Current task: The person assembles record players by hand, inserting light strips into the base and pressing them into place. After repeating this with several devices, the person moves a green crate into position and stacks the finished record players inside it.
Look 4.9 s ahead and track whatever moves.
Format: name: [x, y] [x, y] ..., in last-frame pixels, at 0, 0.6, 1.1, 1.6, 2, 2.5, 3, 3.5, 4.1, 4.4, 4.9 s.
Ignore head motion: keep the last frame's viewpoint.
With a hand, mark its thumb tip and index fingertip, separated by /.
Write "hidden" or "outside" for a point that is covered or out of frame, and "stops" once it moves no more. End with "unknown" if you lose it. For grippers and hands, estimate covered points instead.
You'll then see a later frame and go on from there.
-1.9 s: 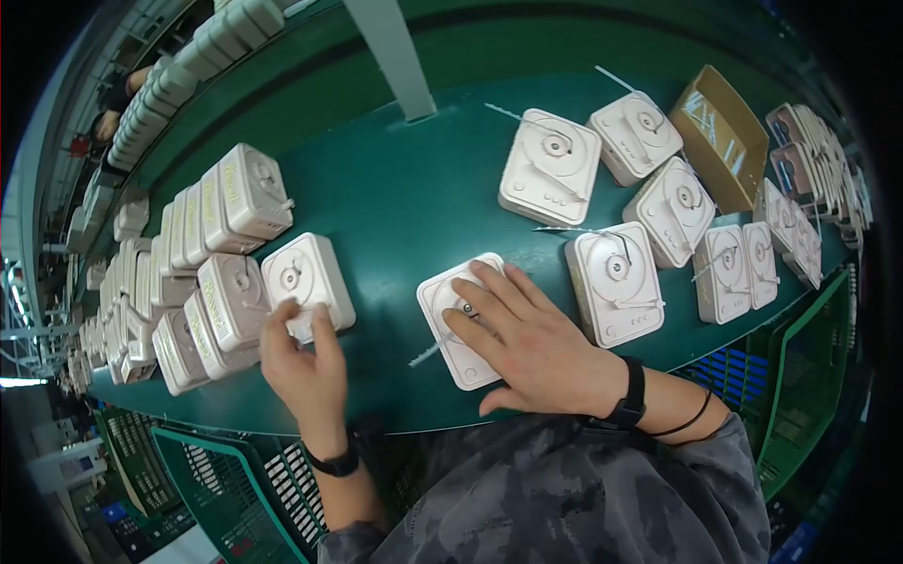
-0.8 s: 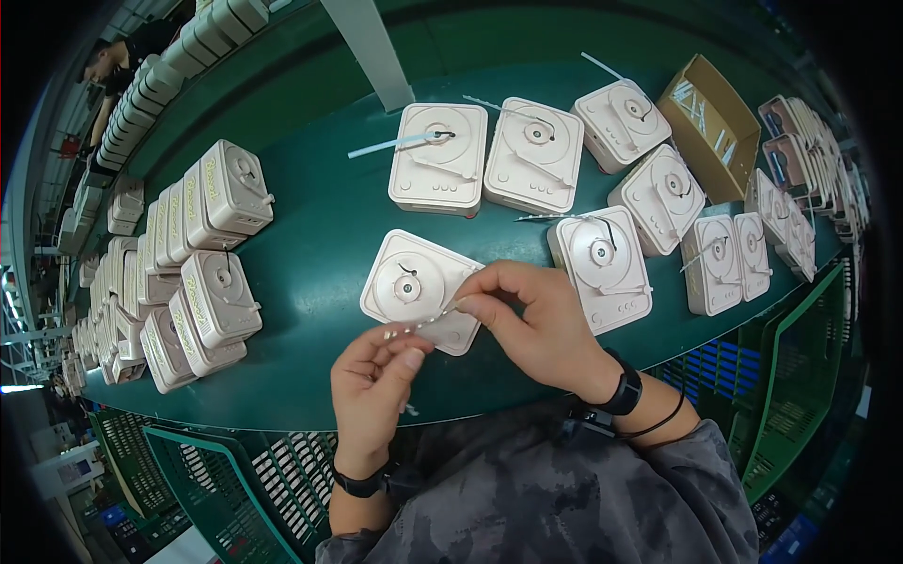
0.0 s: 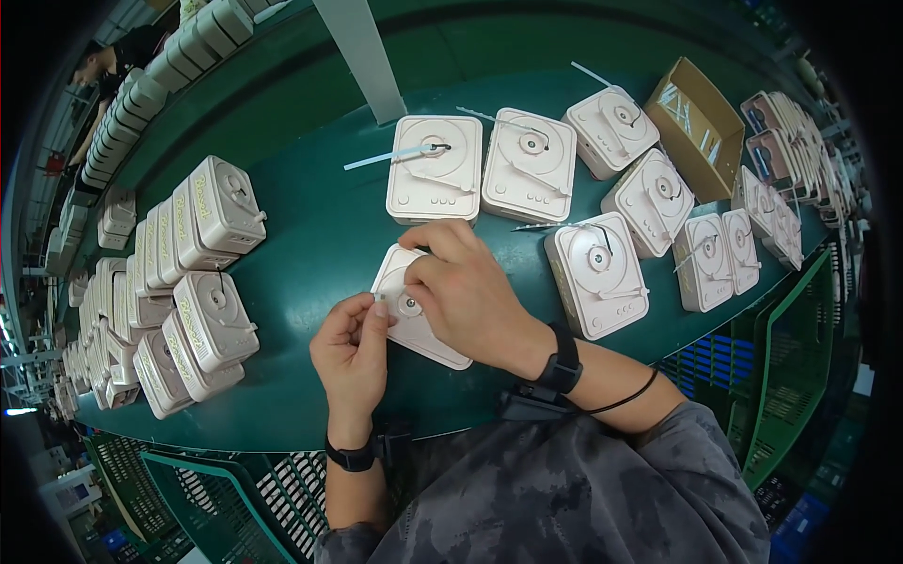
pink record player: [427, 306] [427, 306] [427, 306] [427, 306] [427, 306] [427, 306] [427, 306] [472, 298] [507, 306] [540, 311] [608, 304]
pink record player: [598, 275] [598, 275] [598, 275] [598, 275] [598, 275] [598, 275] [598, 275] [598, 275] [598, 275] [598, 275] [670, 290]
pink record player: [704, 262] [704, 262] [704, 262] [704, 262] [704, 262] [704, 262] [704, 262] [704, 262] [697, 244] [707, 250] [745, 201]
pink record player: [741, 251] [741, 251] [741, 251] [741, 251] [741, 251] [741, 251] [741, 251] [741, 251] [741, 251] [763, 262] [773, 234]
thin white light strip: [394, 303] [410, 297] [415, 302] [419, 303] [421, 301] [385, 307] [386, 257] [395, 255] [483, 244] [517, 248] [603, 233]
left hand: [380, 310]/[375, 298] [405, 311]/[403, 300] [412, 310]/[410, 305] [413, 315]/[411, 311] [417, 314]/[419, 307] [398, 311]/[399, 309] [278, 332]/[334, 323] [310, 312]/[327, 291] [469, 282]/[447, 258] [505, 283]/[486, 262] [581, 276]/[562, 260]
right hand: [415, 288]/[417, 279] [438, 298]/[438, 290] [431, 306]/[433, 300] [435, 300]/[432, 296] [438, 305]/[434, 299] [433, 302]/[429, 286] [427, 385]/[421, 370] [446, 384]/[450, 331] [647, 289]/[704, 238] [692, 278]/[736, 255] [722, 230]/[753, 220]

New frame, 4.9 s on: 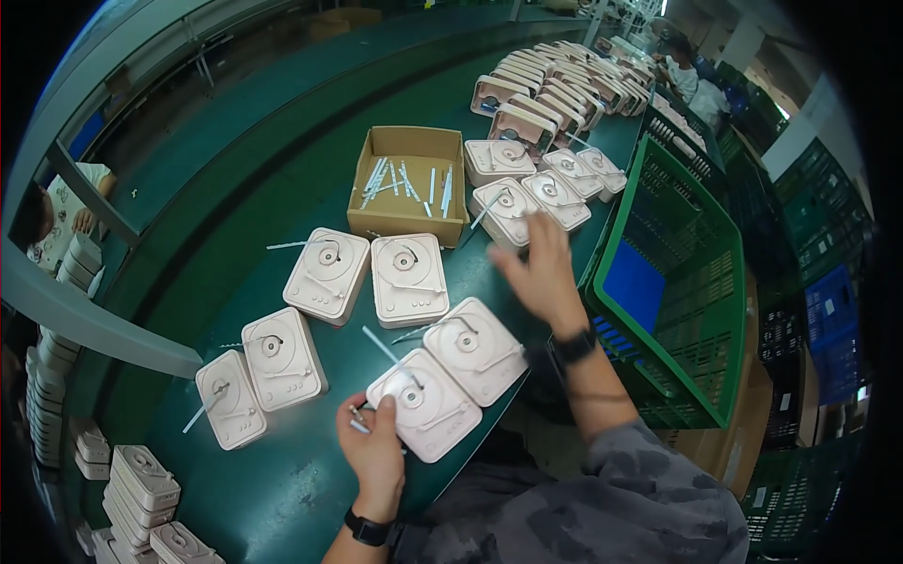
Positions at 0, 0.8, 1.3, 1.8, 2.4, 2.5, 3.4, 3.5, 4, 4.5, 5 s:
pink record player: [423, 405] [508, 299] [487, 305] stops
pink record player: [474, 350] [541, 253] [543, 266] stops
pink record player: [145, 477] [145, 477] [158, 477] [313, 474] [330, 447] [330, 451] [345, 464] stops
thin white light strip: [387, 351] [466, 269] [452, 275] stops
thin white light strip: hidden hidden hidden hidden [362, 514] [374, 512] [339, 464] stops
left hand: [388, 399]/[369, 395] [298, 472]/[292, 468] [175, 480]/[154, 499] [335, 516]/[315, 515] [381, 508]/[355, 489] [387, 506]/[371, 494] [346, 470]/[340, 461] [344, 473]/[338, 465] [334, 473]/[333, 464] stops
right hand: [491, 256]/[522, 212] [517, 303]/[519, 255] [331, 500]/[299, 470] [373, 503]/[325, 472] [385, 505]/[354, 497] [390, 499]/[365, 492] [350, 458]/[347, 452] stops

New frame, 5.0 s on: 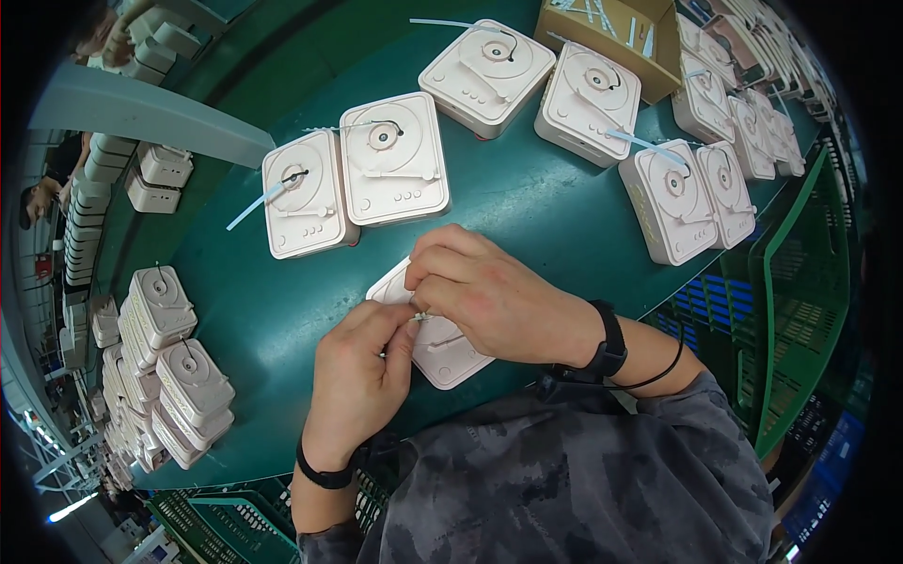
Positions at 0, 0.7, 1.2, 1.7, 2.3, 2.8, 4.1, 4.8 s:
pink record player: [430, 321] [430, 321] [430, 309] [470, 299] [561, 235] stops
pink record player: hidden hidden hidden hidden [196, 138] [185, 174] [246, 354] [246, 354]
pink record player: hidden hidden hidden hidden hidden [245, 66] [336, 350] [336, 350]
thin white light strip: [418, 316] [420, 319] [418, 325] [417, 332] hidden hidden [534, 200] [534, 200]
thin white light strip: hidden hidden hidden hidden hidden hidden [370, 414] [380, 391]
left hand: [406, 326]/[411, 315] [412, 330]/[415, 321] [419, 332]/[425, 318] [374, 325]/[384, 313] [189, 128]/[178, 158] [173, 181]/[187, 203] [292, 393]/[380, 345] [362, 389]/[351, 366]
right hand: [438, 310]/[433, 302] [440, 316]/[431, 303] [445, 320]/[439, 306] [499, 310]/[489, 296] [223, 56]/[248, 51] [223, 57]/[253, 64] [389, 406]/[376, 386] [435, 392]/[435, 385]

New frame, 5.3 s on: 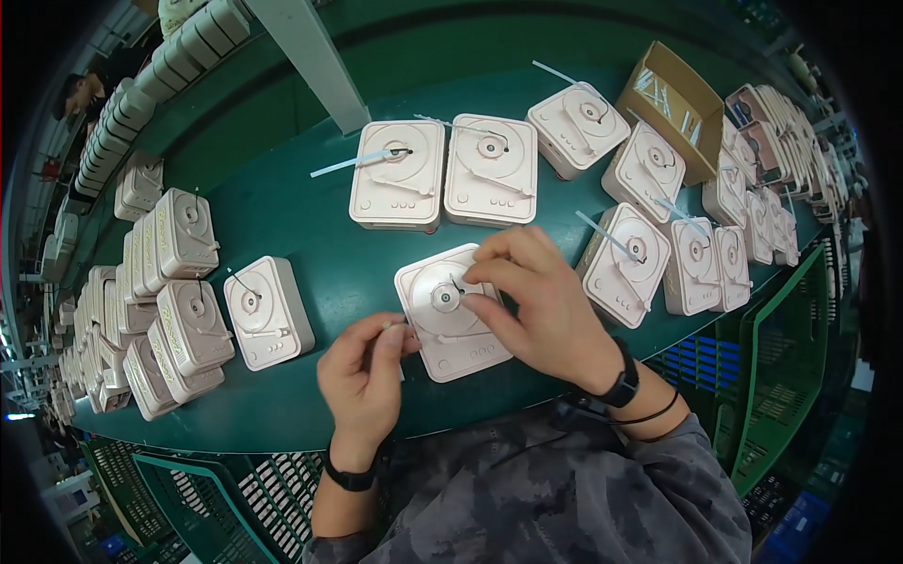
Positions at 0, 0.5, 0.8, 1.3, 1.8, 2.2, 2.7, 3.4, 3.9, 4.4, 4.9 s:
pink record player: [268, 312] [268, 312] [268, 312] [268, 312] [268, 312] [268, 312] [268, 312] [268, 312] [268, 312] [263, 308] [253, 299]
pink record player: [454, 312] [444, 321] [452, 314] [450, 321] [445, 320] [445, 320] [445, 320] [450, 319] [481, 321] [733, 213] [734, 216]
pink record player: hidden hidden hidden hidden hidden hidden hidden hidden hidden [200, 119] [207, 136]
thin white light strip: [395, 326] [469, 286] [477, 285] [434, 317] [433, 321] [434, 321] [436, 320] [437, 321] [435, 316] hidden hidden
left hand: [392, 328]/[395, 315] [457, 295]/[451, 283] [467, 302]/[462, 289] [425, 325]/[428, 315] [425, 329]/[431, 319] [416, 338]/[427, 330] [422, 338]/[430, 321] [417, 334]/[430, 319] [410, 338]/[400, 300] [310, 315]/[255, 294] [192, 130]/[151, 133]
right hand: [478, 307]/[483, 291] [478, 296]/[476, 291] [485, 289]/[487, 286] [458, 319]/[453, 310] [455, 327]/[447, 309] [457, 329]/[451, 310] [458, 326]/[451, 310] [453, 328]/[449, 311] [496, 398]/[494, 329] [725, 245]/[748, 225] [730, 161]/[725, 154]

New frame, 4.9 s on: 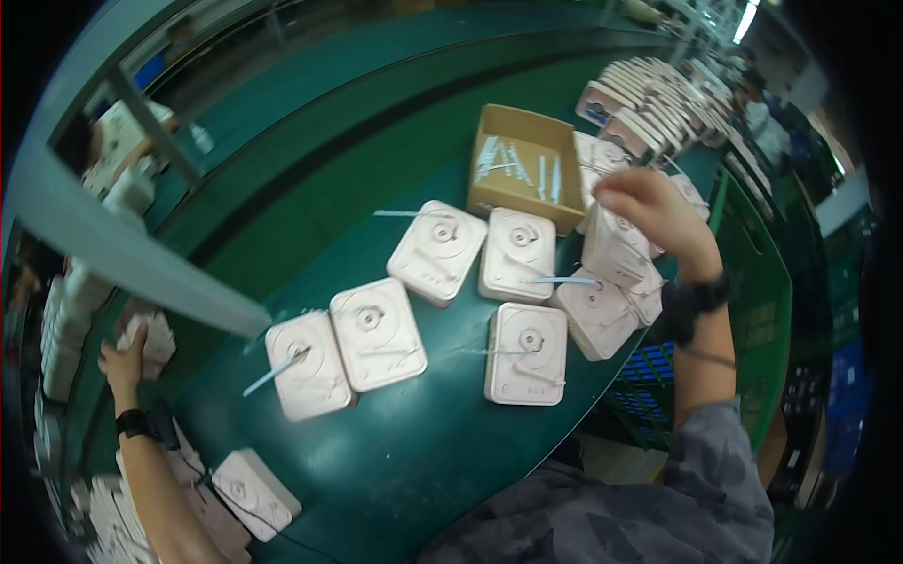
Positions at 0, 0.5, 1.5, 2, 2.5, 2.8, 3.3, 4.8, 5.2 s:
pink record player: [526, 354] [526, 354] [526, 354] [526, 354] [526, 354] [526, 354] [541, 335] [529, 352] [529, 352]
pink record player: [138, 338] [149, 345] [328, 496] [316, 477] stops
pink record player: [157, 336] [169, 345] [314, 484] [355, 487] [422, 462] [422, 462] [422, 462] [422, 462] [427, 454]
bunch of white light strips: [498, 158] [503, 164] [541, 156] [494, 145] [459, 394] [442, 390] [407, 459] [423, 512] [351, 527]
thin white light strip: hidden hidden hidden hidden hidden hidden hidden [452, 487] [362, 500]
left hand: [142, 331]/[107, 335] [151, 321]/[128, 320] [292, 519]/[282, 492] [340, 534]/[298, 490] [405, 367]/[436, 344] [401, 367]/[435, 342] [327, 415]/[345, 428] [450, 500]/[433, 480] [366, 507]/[369, 502]
right hand: [606, 200]/[600, 192] [503, 152]/[520, 156] [536, 158]/[540, 162] [484, 153]/[480, 152] [449, 385]/[432, 373] [449, 359]/[428, 363] [492, 382]/[485, 380] [461, 496]/[452, 483] [480, 478]/[476, 464]

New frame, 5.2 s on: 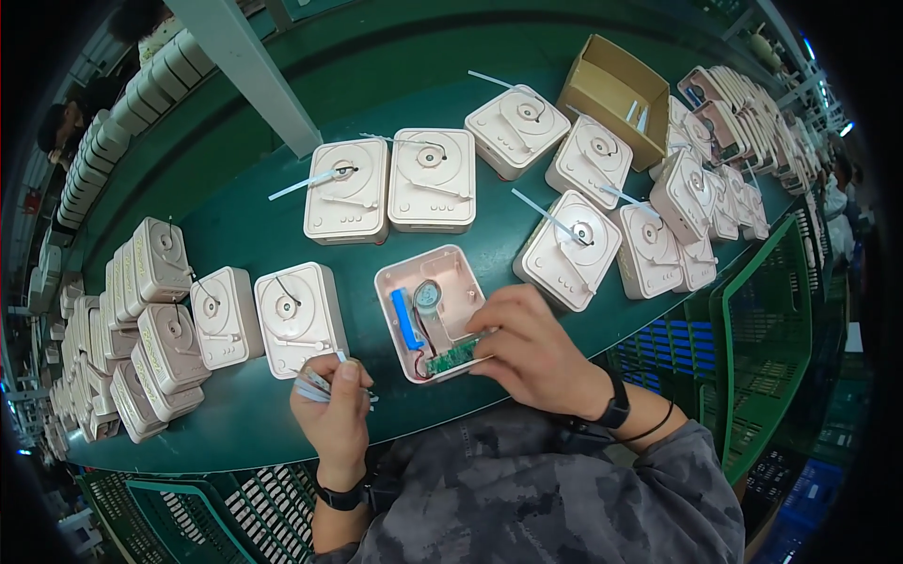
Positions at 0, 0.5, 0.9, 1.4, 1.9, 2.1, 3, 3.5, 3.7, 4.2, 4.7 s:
pink record player: [569, 250] [569, 250] [569, 250] [569, 250] [569, 250] [569, 250] [569, 250] [569, 250] [569, 250] [569, 250] [589, 239]
pink record player: [435, 313] [435, 341] [429, 344] [454, 341] [450, 349] [450, 349] [450, 349] [450, 349] [450, 349] [450, 349] [476, 283]
thin white light strip: [543, 213] [543, 213] [543, 213] [543, 213] [543, 213] [543, 213] [543, 213] [543, 213] [543, 213] [543, 213] [529, 195]
bunch of white light strips: [319, 388] [358, 381] [364, 390] [402, 337] [397, 355] [400, 356] [416, 360] [419, 359] [419, 359] [405, 356] [300, 375]
thin white light strip: [341, 357] [396, 354] [395, 367] [424, 332] [417, 338] [421, 338] hidden hidden hidden [428, 341] [462, 203]
left hand: [344, 365]/[348, 362] [392, 361]/[386, 353] [397, 374]/[392, 370] [415, 337]/[413, 331] [417, 345]/[411, 335] [421, 349]/[416, 338] [424, 359]/[429, 348] [418, 361]/[428, 347] [419, 361]/[430, 347] [411, 351]/[413, 338] [314, 359]/[320, 351]
right hand: [478, 369]/[481, 348] [502, 340]/[501, 335] [447, 326]/[442, 306] [455, 340]/[457, 319] [441, 346]/[436, 335] [444, 344]/[440, 333] [450, 350]/[441, 338] [451, 351]/[444, 341] [449, 351]/[444, 341] [449, 343]/[447, 332] [486, 265]/[481, 244]

